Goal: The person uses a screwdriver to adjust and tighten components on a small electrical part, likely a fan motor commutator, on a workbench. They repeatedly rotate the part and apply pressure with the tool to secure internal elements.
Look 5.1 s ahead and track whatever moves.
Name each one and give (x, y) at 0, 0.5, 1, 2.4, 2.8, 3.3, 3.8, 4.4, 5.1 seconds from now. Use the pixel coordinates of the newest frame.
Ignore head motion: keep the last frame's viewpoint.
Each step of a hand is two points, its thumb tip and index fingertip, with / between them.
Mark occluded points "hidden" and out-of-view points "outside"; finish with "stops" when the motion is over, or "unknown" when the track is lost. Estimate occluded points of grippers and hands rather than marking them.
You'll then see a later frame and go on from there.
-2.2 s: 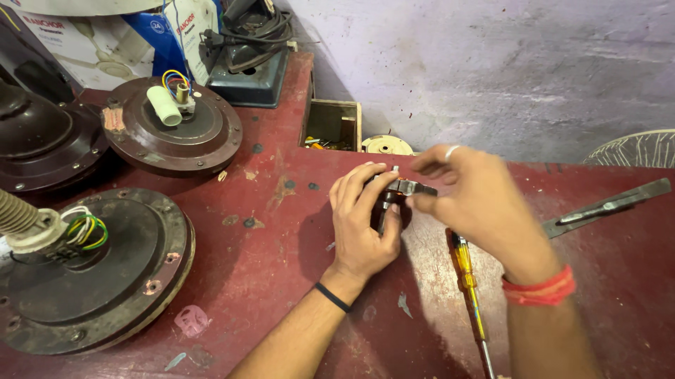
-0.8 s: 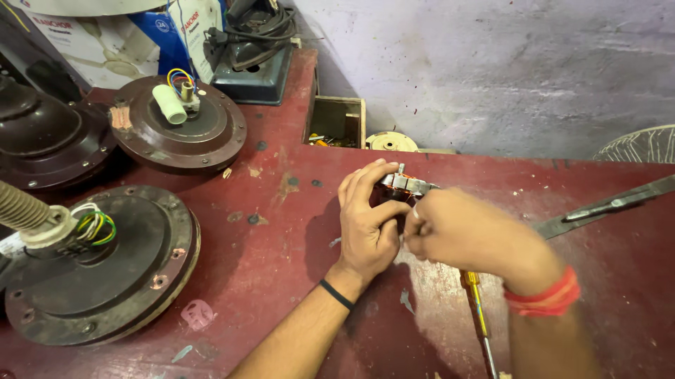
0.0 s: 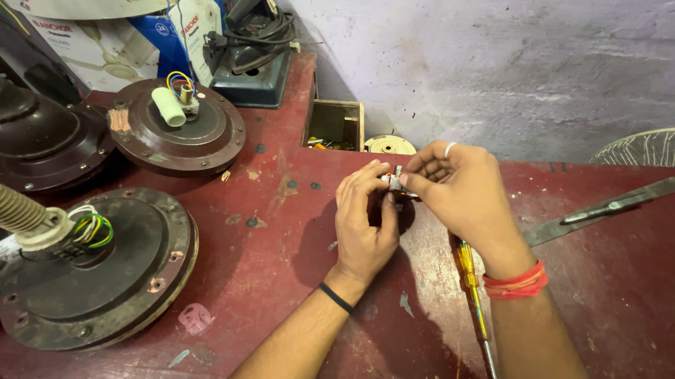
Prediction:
left hand: (390, 195)/(387, 183) (393, 194)/(388, 178) (405, 203)/(395, 195) (407, 221)/(399, 217) (415, 217)/(400, 218) (410, 215)/(403, 205) (404, 212)/(395, 200) (429, 222)/(412, 228) (398, 199)/(391, 204)
right hand: (403, 174)/(406, 170) (397, 180)/(394, 165) (401, 174)/(401, 169) (418, 174)/(408, 171) (428, 181)/(412, 174) (413, 199)/(409, 174) (407, 197)/(409, 172) (412, 202)/(408, 178) (415, 198)/(412, 176)

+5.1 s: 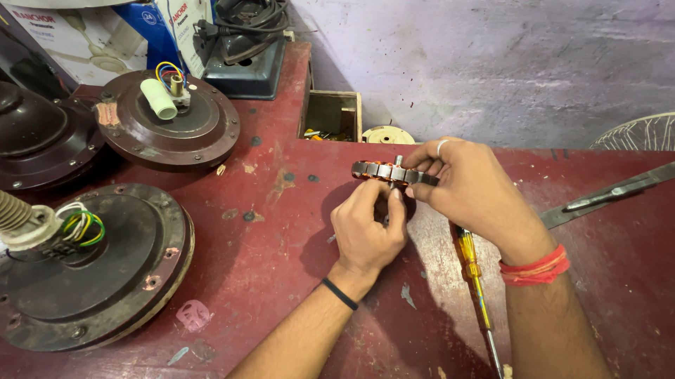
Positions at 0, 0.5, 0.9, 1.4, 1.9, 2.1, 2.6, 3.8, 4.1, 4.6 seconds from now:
small copper-wound motor stator with shaft: (395, 175) (396, 175) (396, 175) (395, 175) (396, 174) (395, 173) (390, 171) (415, 171) (419, 172) (409, 164)
yellow-handled screwdriver: (478, 292) (478, 292) (478, 292) (478, 292) (478, 292) (478, 292) (478, 292) (478, 292) (464, 315) outside
left hand: (397, 190)/(390, 196) (397, 194)/(401, 183) (404, 202)/(406, 191) (411, 206)/(402, 211) (405, 207)/(389, 219) (407, 208)/(394, 217) (390, 201)/(382, 210) (412, 190)/(408, 156) (412, 190)/(411, 154) (399, 184)/(393, 150)
right hand: (414, 189)/(411, 166) (416, 190)/(413, 168) (415, 191)/(414, 168) (416, 189)/(413, 167) (415, 190)/(413, 168) (403, 189)/(409, 168) (393, 183)/(401, 161) (485, 341)/(484, 327) (459, 354)/(460, 333) (508, 225)/(510, 217)

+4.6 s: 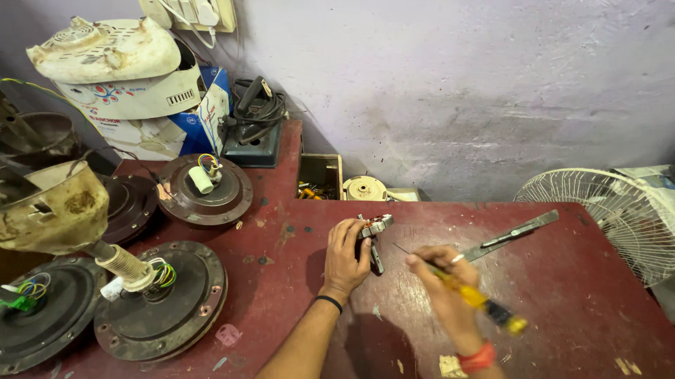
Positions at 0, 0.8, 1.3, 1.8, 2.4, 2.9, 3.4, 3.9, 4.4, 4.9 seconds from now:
small copper-wound motor stator with shaft: (372, 228) (370, 255) (380, 265) (382, 267) (379, 266) (382, 267) (379, 267) (376, 266) (371, 265) (368, 266)
yellow-handled screwdriver: (460, 287) (440, 292) (467, 301) (460, 288) (453, 291) (456, 300) (449, 291) (447, 304) (438, 319) (439, 311)
left hand: (368, 240)/(363, 221) (368, 246)/(355, 225) (380, 250)/(378, 236) (393, 261)/(388, 249) (386, 261)/(385, 247) (386, 259)/(385, 247) (384, 258)/(382, 247) (385, 257)/(378, 246) (379, 254)/(377, 247) (375, 253)/(374, 245)
right hand: (416, 262)/(418, 258) (403, 261)/(409, 249) (417, 267)/(418, 254) (410, 268)/(408, 261) (402, 265)/(399, 259) (410, 271)/(407, 263) (402, 266)/(400, 261) (398, 272)/(396, 265) (403, 281)/(399, 267) (397, 274)/(396, 263)

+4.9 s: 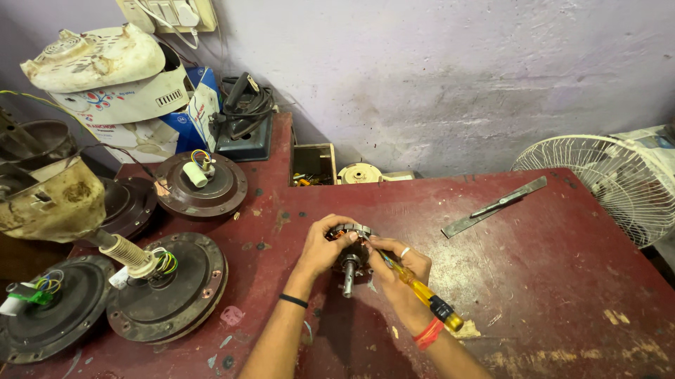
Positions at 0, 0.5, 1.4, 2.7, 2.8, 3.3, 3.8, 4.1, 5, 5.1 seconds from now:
small copper-wound motor stator with shaft: (350, 247) (350, 248) (350, 248) (349, 248) (348, 246) (363, 247) (362, 241) (365, 240) (362, 247) (362, 248)
yellow-handled screwdriver: (406, 277) (403, 275) (390, 285) (382, 280) (381, 278) (420, 280) (409, 275) (393, 284) (423, 275) (419, 280)
left hand: (356, 234)/(355, 227) (354, 236)/(353, 229) (352, 236)/(353, 228) (351, 236)/(349, 229) (351, 235)/(348, 229) (367, 238)/(364, 226) (366, 233)/(364, 221) (369, 237)/(368, 223) (370, 241)/(366, 227) (368, 244)/(366, 229)
right hand: (373, 251)/(372, 240) (369, 248)/(370, 241) (363, 253)/(362, 244) (359, 249)/(360, 240) (358, 249)/(359, 241) (380, 250)/(381, 244) (374, 245)/(374, 236) (368, 247)/(370, 241) (385, 247)/(383, 243) (382, 248)/(382, 246)

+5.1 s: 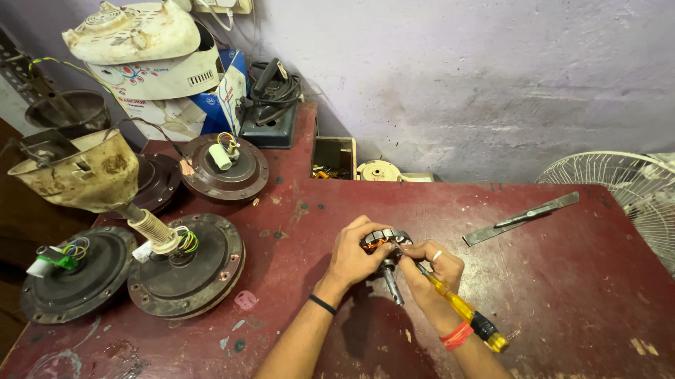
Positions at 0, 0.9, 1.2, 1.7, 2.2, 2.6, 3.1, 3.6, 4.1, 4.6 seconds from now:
small copper-wound motor stator with shaft: (385, 249) (382, 255) (374, 260) (374, 246) stops
yellow-handled screwdriver: (443, 290) (444, 297) (456, 305) (433, 308) (440, 295) (430, 281) (422, 278) (427, 272) (435, 267) (435, 277)
left hand: (392, 246)/(391, 230) (384, 250)/(388, 235) (366, 248)/(380, 231) (379, 255)/(380, 218) (381, 246)/(379, 222) (372, 237)/(376, 218) (371, 239)/(379, 218) (371, 237)/(379, 219) (374, 240)/(378, 223) (377, 238)/(377, 223)
right hand: (407, 253)/(407, 250) (407, 262)/(406, 257) (415, 260)/(415, 254) (399, 270)/(401, 262) (400, 262)/(401, 258) (390, 252)/(392, 246) (386, 251)/(387, 245) (390, 251)/(389, 246) (393, 248)/(397, 245) (393, 249)/(397, 249)

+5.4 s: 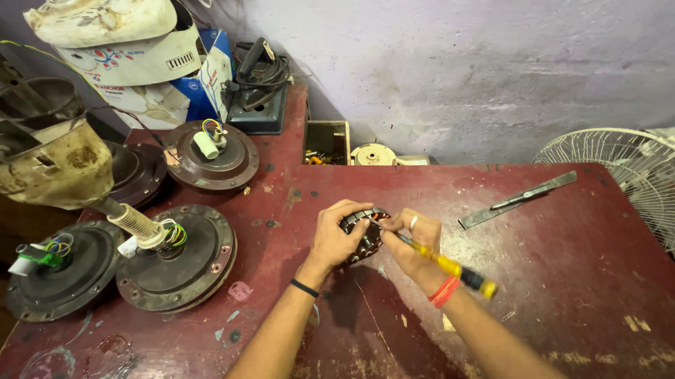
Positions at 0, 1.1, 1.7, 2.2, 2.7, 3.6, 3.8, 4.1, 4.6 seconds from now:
yellow-handled screwdriver: (426, 253) (412, 255) (415, 265) (413, 261) (424, 249) (427, 267) (430, 259) (437, 246) (444, 233)

